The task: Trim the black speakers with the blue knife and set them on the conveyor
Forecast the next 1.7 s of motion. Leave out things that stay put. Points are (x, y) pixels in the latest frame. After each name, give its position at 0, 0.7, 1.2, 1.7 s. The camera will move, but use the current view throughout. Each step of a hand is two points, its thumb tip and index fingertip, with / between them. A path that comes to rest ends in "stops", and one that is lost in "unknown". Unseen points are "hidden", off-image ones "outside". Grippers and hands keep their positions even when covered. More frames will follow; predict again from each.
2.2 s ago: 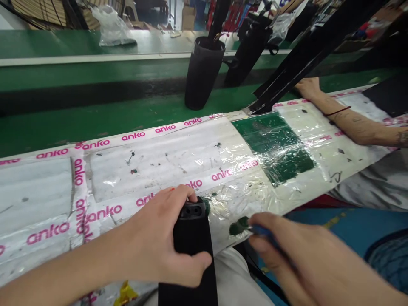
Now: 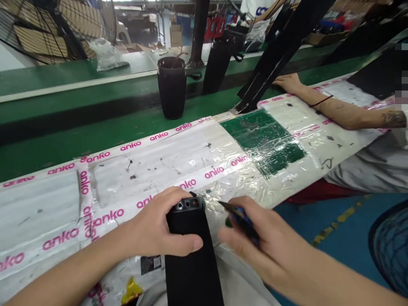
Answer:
black fabric-covered speaker: (193, 255) (202, 246) (191, 240) (191, 237)
blue utility knife: (242, 223) (244, 242) (221, 233) hidden
left hand: (203, 242)/(194, 206) (209, 256)/(199, 200) (193, 258)/(202, 205) (200, 270)/(202, 205)
right hand: (222, 225)/(220, 218) (231, 237)/(229, 234) (234, 237)/(214, 225) unknown

